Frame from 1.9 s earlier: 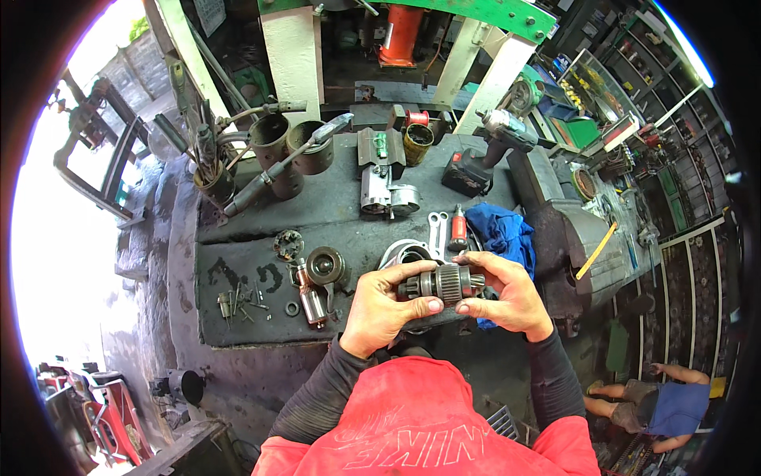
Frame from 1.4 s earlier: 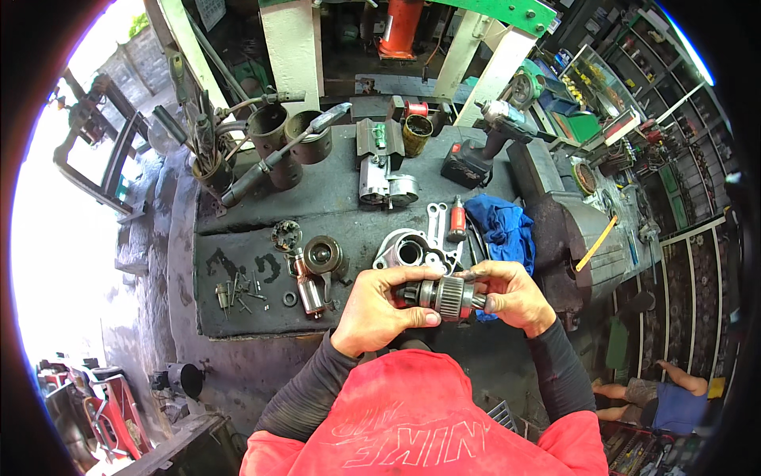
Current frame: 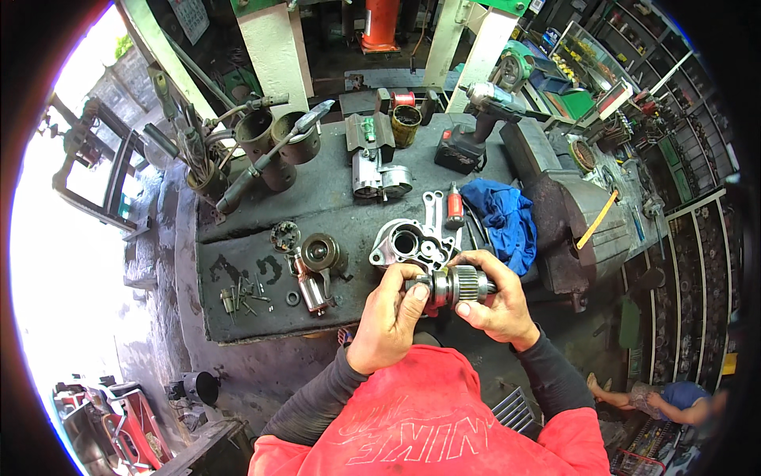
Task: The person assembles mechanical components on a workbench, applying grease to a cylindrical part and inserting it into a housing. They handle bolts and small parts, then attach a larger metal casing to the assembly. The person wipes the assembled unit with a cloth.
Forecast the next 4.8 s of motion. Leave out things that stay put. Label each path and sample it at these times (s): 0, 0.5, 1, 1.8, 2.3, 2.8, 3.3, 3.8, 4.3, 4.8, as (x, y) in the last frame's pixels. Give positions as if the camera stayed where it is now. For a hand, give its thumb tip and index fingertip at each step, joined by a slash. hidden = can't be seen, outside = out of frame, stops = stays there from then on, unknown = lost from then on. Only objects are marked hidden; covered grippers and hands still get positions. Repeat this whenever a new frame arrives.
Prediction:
cylindrical starter drive gear: (453, 286) (457, 290) (453, 289) (442, 247) (418, 238) (415, 238) (410, 239) stops
left hand: (421, 287)/(422, 279) (422, 290)/(425, 283) (422, 291)/(423, 280) (377, 279)/(377, 263) (346, 303)/(346, 288) (342, 299)/(342, 283) (342, 299)/(342, 283) (339, 307)/(338, 287) (333, 315)/(333, 296) (340, 310)/(340, 290)
right hand: (453, 315)/(454, 259) (443, 314)/(448, 266) (442, 310)/(448, 265) (433, 263)/(442, 230) (413, 250)/(421, 222) (414, 251)/(417, 219) (409, 255)/(414, 226) stops

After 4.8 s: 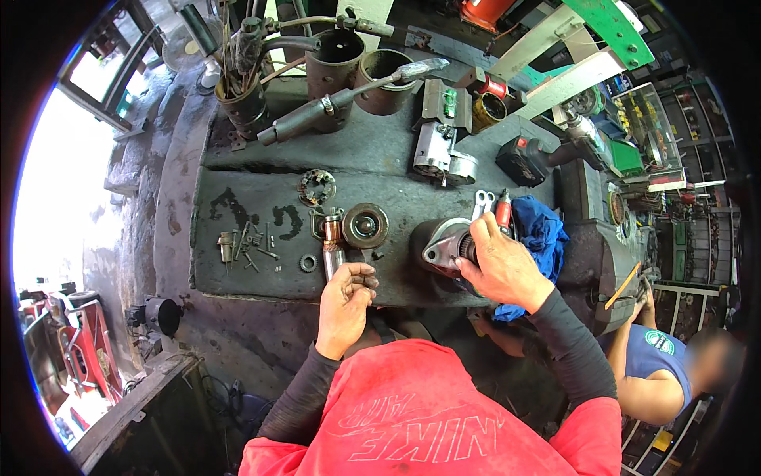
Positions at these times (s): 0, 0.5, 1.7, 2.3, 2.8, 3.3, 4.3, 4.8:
aluminium starter drive housing: (448, 249) (448, 249) (450, 259) (448, 254) (449, 249) (451, 249) (472, 258) (470, 257)
left hand: (364, 292)/(370, 271) (406, 288)/(410, 267) (454, 270)/(448, 221) (455, 265)/(444, 220) (450, 261)/(442, 219) (450, 264)/(442, 219) (463, 277)/(444, 222) (460, 279)/(449, 220)
right hand: (463, 261)/(479, 235) (461, 254)/(469, 219) (460, 238)/(458, 216) (448, 244)/(457, 213) (441, 249)/(455, 211) (440, 252)/(456, 208) (492, 255)/(495, 245) (483, 252)/(490, 244)

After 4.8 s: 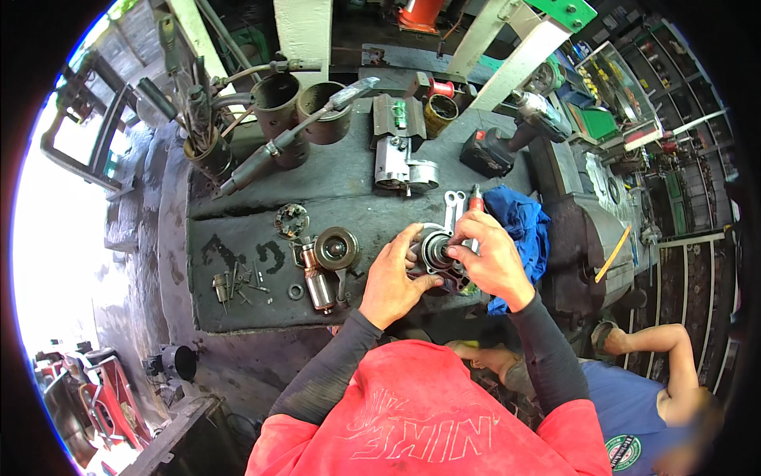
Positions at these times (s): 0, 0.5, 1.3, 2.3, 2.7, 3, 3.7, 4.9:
left hand: (438, 282)/(415, 228) (437, 282)/(412, 231) (427, 282)/(407, 228) (434, 241)/(421, 215) (382, 293)/(369, 278) (363, 300)/(351, 284) (350, 298)/(341, 281) (294, 301)/(278, 277)
right hand: (452, 252)/(457, 242) (451, 252)/(456, 244) (507, 220)/(510, 203) (499, 264)/(498, 252) (473, 290)/(466, 280) (479, 290)/(470, 272) (466, 273)/(456, 246) (481, 292)/(478, 279)

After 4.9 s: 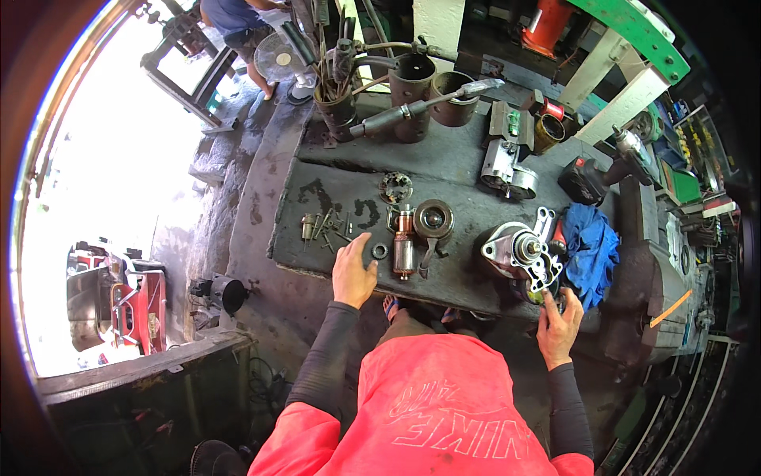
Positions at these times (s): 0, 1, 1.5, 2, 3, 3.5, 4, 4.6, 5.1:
small ring-shaped idler gear: (379, 251) (538, 311) (531, 297) (538, 291) (534, 265) stops
left hand: (373, 262)/(366, 234) (514, 338)/(536, 307) (512, 314)/(500, 283) (519, 314)/(510, 284) (439, 310)/(443, 290) (431, 307)/(436, 288) (428, 307)/(436, 287) (465, 264)/(470, 234) (496, 283)/(522, 212)
right hand: (545, 310)/(547, 296) (548, 320)/(557, 311) (539, 295)/(540, 285) (549, 287)/(546, 284) (538, 271)/(547, 278) (544, 268)/(549, 285) (539, 271)/(541, 282) (530, 272)/(534, 277) (532, 284)/(538, 278)

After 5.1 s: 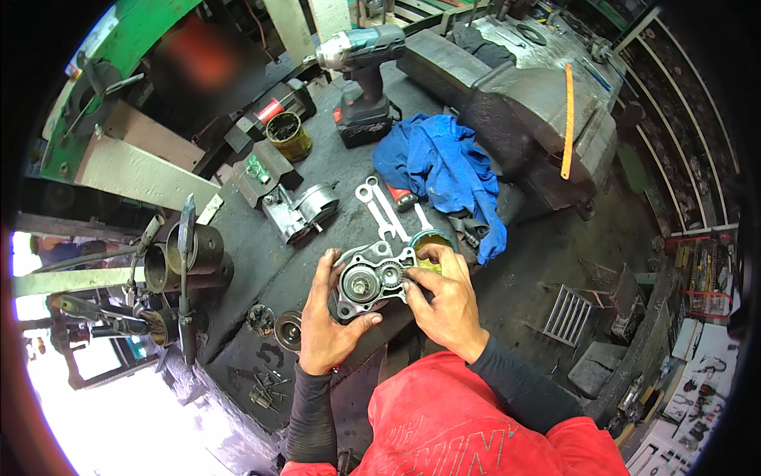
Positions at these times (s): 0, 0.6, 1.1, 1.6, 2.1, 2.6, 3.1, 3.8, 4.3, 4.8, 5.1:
aluminium starter drive housing: (371, 281) (372, 279) (372, 279) (372, 279) (372, 279) (372, 279) (381, 273) (384, 264) (370, 274) stops
small dark roller cage: hidden hidden (269, 374) (367, 365) (440, 251) (443, 247) (415, 263) (420, 237) hidden hidden hidden
left hand: (381, 319)/(329, 250) (315, 360)/(283, 348) (277, 375)/(259, 369) (367, 374)/(335, 361) (402, 352)/(372, 327) (374, 350)/(322, 322) (401, 297)/(346, 224) (413, 282)/(337, 233) (305, 375)/(281, 370) (264, 395)/(250, 393) (271, 386)/(262, 378)
right hand: (407, 285)/(409, 272) (449, 270)/(434, 249) (392, 347)/(375, 332) (381, 376)/(370, 355) (445, 256)/(438, 242) (447, 257)/(444, 241) (416, 270)/(427, 258) (419, 239)/(428, 227) (459, 243)/(450, 225) (313, 393)/(306, 388) (292, 368)/(288, 362)

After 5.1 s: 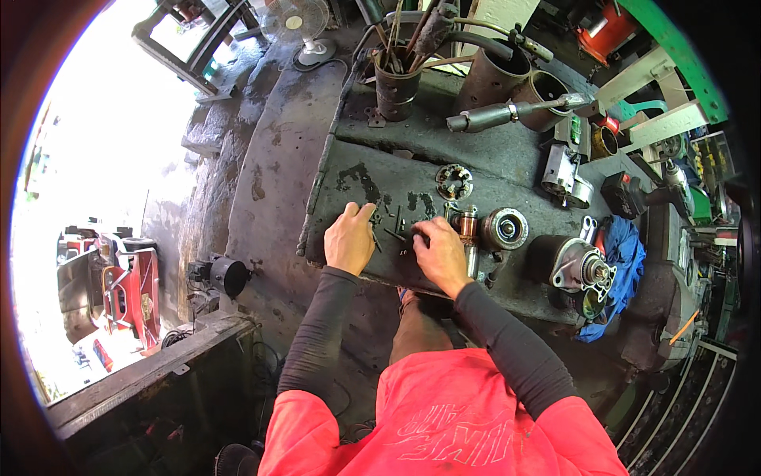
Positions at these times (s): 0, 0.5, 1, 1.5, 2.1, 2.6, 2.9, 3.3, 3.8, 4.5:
bunch of small steel rollers: hidden hidden (388, 223) (403, 233) (367, 248) (375, 253) (387, 253) stops
left hand: (367, 224)/(371, 209) (370, 232)/(371, 223) (391, 230)/(383, 212) (406, 240)/(396, 220) (364, 252)/(365, 239) (367, 258)/(369, 245) (378, 258)/(380, 245) (386, 259)/(388, 245) (377, 262)/(384, 250) (377, 258)/(382, 242)
right hand: (416, 237)/(416, 229) (405, 230)/(406, 221) (408, 228)/(408, 222) (415, 234)/(414, 229) (412, 253)/(412, 242) (409, 253)/(411, 243) (402, 252)/(399, 245) (401, 257)/(399, 250) (404, 242)/(407, 230) (400, 238)/(399, 229)

